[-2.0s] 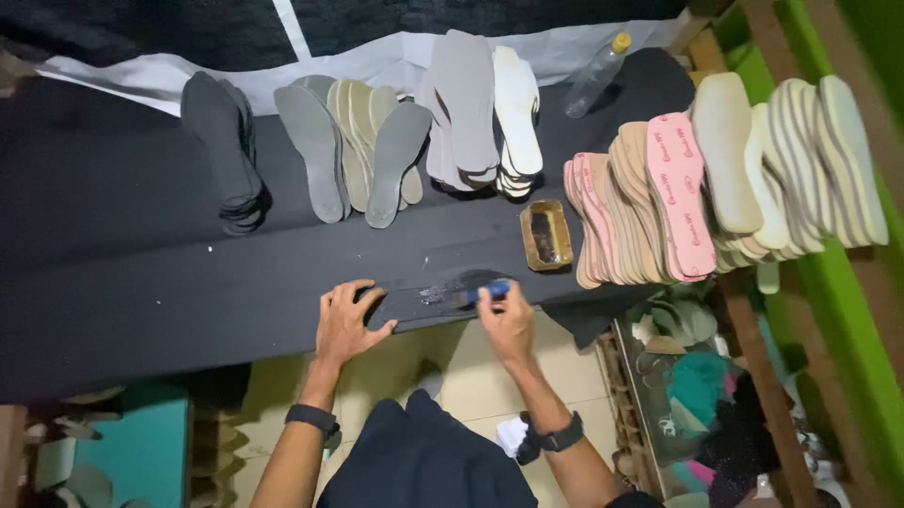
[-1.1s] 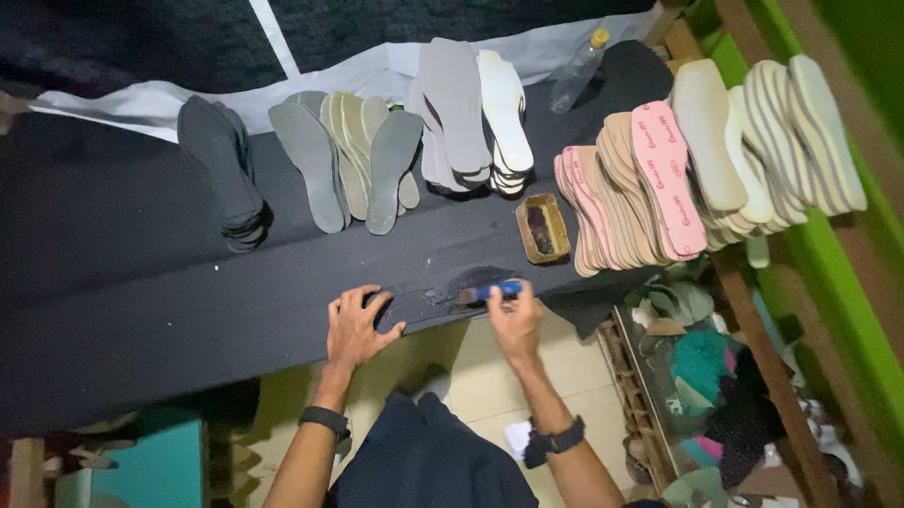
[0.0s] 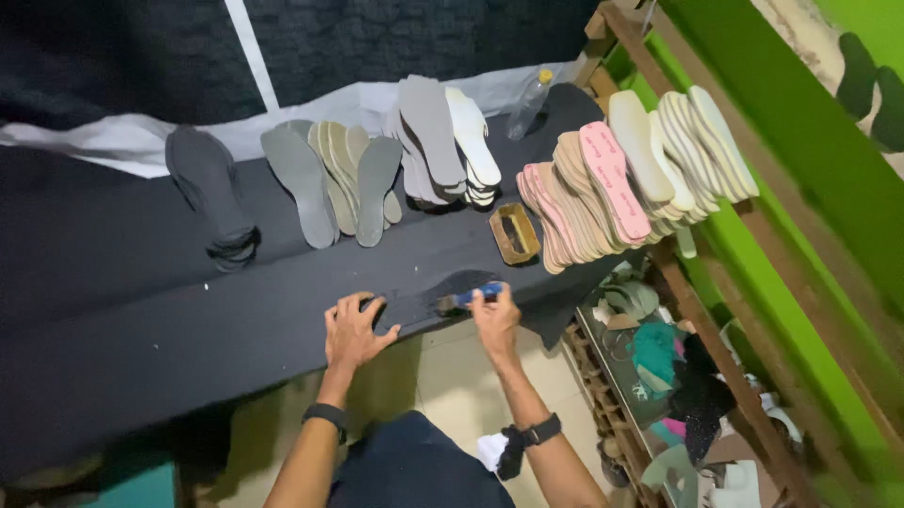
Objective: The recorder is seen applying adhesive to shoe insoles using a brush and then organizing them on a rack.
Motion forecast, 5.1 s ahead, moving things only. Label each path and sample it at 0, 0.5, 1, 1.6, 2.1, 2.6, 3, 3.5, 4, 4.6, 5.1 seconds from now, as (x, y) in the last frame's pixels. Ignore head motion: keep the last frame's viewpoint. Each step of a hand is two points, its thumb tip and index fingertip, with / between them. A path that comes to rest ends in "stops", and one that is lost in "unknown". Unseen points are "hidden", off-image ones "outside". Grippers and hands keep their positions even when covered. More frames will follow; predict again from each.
blue-handled brush: (469, 298) (506, 286) (518, 271) (520, 269) (519, 268) (516, 267) (524, 272) (519, 270) (521, 268) (510, 263) (516, 275)
right hand: (475, 291)/(485, 288) (509, 283)/(520, 288) (520, 268)/(531, 268) (520, 264)/(531, 264) (524, 264)/(536, 263) (520, 262)/(534, 263) (531, 266)/(542, 265) (526, 265)/(541, 264) (525, 264)/(536, 267) (516, 258)/(533, 258) (526, 269)/(537, 271)

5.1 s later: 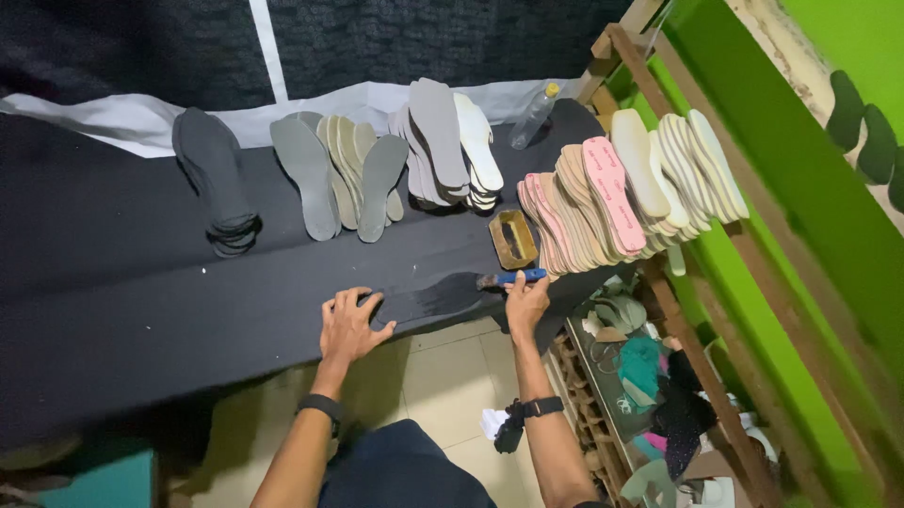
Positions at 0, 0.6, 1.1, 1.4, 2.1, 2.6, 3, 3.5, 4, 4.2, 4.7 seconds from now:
blue-handled brush: (513, 278) (441, 303) (435, 297) (473, 289) (464, 288) (469, 280) (432, 283) (420, 285) (435, 285) (434, 289) (424, 297)
right hand: (523, 272)/(533, 275) (446, 298)/(456, 299) (440, 292)/(447, 293) (475, 281)/(486, 286) (465, 282)/(478, 285) (472, 272)/(484, 275) (435, 276)/(447, 279) (425, 277)/(435, 277) (438, 278)/(450, 279) (437, 282)/(450, 282) (426, 292)/(436, 292)

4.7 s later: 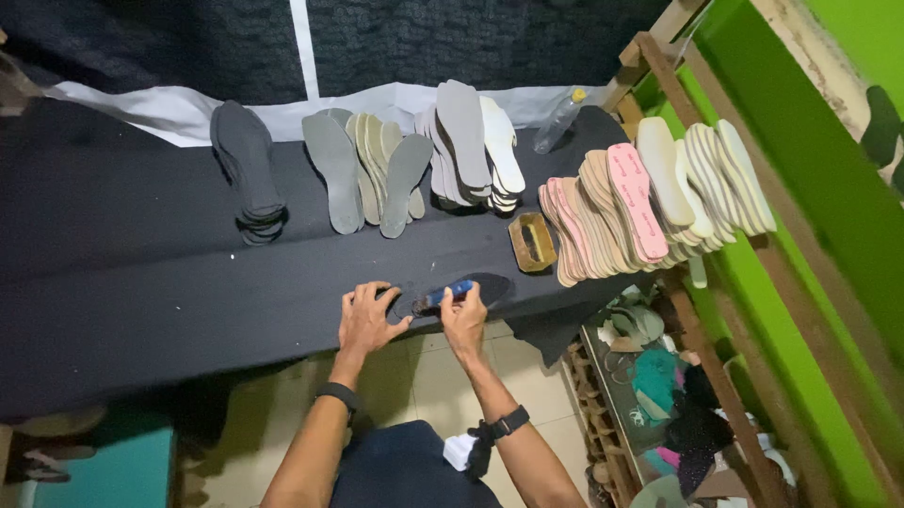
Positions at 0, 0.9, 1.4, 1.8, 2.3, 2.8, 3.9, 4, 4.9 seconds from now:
blue-handled brush: (445, 295) (478, 294) (480, 288) (437, 287) (423, 279) (423, 283) (427, 285) (422, 286) (455, 293)
left hand: (409, 322)/(396, 292) (400, 315)/(392, 292) (398, 315)/(388, 297) (392, 311)/(388, 298) (394, 328)/(395, 305) (387, 340)/(390, 310) (392, 337)/(394, 310) (390, 337)/(393, 311) (388, 339)/(388, 298)
right hand: (447, 290)/(457, 290) (483, 287)/(494, 291) (485, 278)/(496, 280) (443, 279)/(455, 281) (426, 272)/(437, 273) (427, 276)/(438, 279) (433, 277)/(444, 281) (426, 281)/(437, 283) (460, 288)/(471, 290)

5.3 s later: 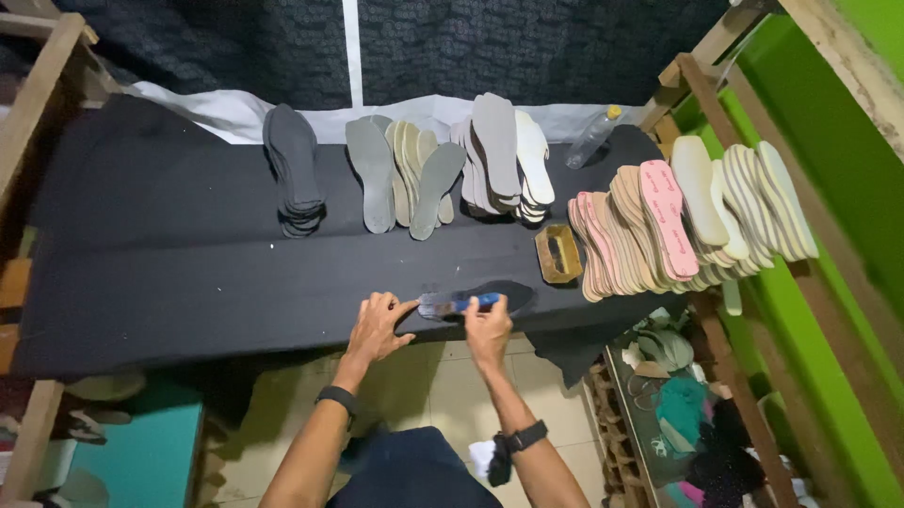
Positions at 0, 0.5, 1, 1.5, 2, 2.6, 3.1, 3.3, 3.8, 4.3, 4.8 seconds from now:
blue-handled brush: (468, 303) (455, 304) (448, 301) (444, 295) (464, 294) (469, 292) (506, 290) (465, 298) (537, 305) (555, 310) (613, 286)
right hand: (474, 298)/(484, 302) (457, 302)/(468, 304) (453, 295)/(464, 298) (449, 292)/(457, 296) (470, 288)/(480, 291) (476, 284)/(486, 287) (510, 284)/(520, 289) (472, 293)/(481, 295) (546, 299)/(554, 305) (560, 305)/(572, 312) (626, 287)/(630, 291)

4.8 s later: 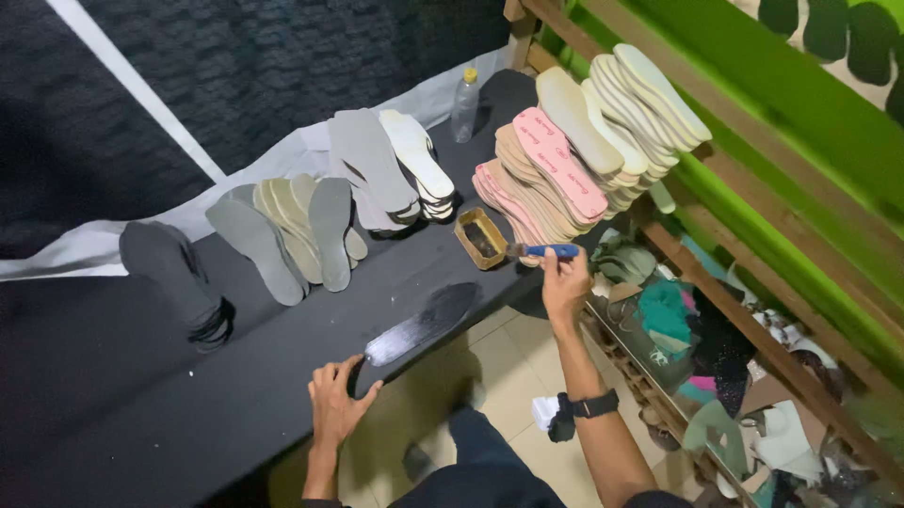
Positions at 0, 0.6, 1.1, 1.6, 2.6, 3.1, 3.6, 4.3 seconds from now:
blue-handled brush: (541, 251) (514, 239) (509, 247) stops
black insole: (421, 326) (463, 305) (451, 304) (508, 304) (746, 189) (757, 73) outside outside
left hand: (379, 384)/(358, 357) (446, 348)/(427, 308) (452, 335)/(429, 301) (481, 327)/(492, 295) (709, 218)/(728, 167) (717, 106)/(727, 54) (690, 9)/outside outside
right hand: (550, 251)/(556, 252) (527, 228)/(535, 231) (531, 285)/(541, 297) (520, 323)/(537, 285) (756, 221)/(765, 187) (742, 158)/(747, 124) (716, 48)/(744, 22) (723, 20)/outside

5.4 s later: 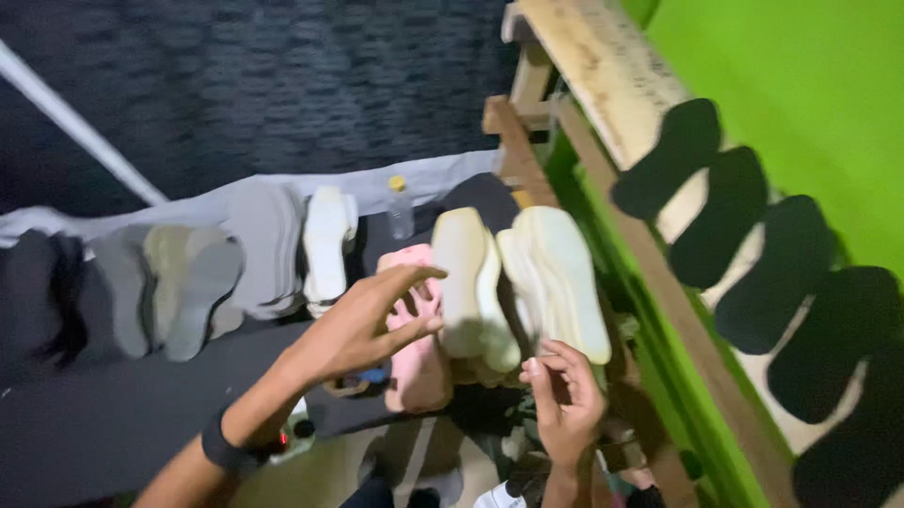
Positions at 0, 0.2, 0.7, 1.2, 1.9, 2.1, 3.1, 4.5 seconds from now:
black insole: (31, 294) (31, 294) (31, 294) (31, 294) (31, 294) (18, 281) (17, 282) (234, 451)
left hand: (440, 326)/(443, 274) (297, 383)/(296, 349) outside outside outside outside outside (104, 506)/(119, 460)
right hand: (534, 364)/(545, 343) (463, 383)/(470, 363) (152, 429)/(159, 419) outside outside outside outside (234, 477)/(264, 446)

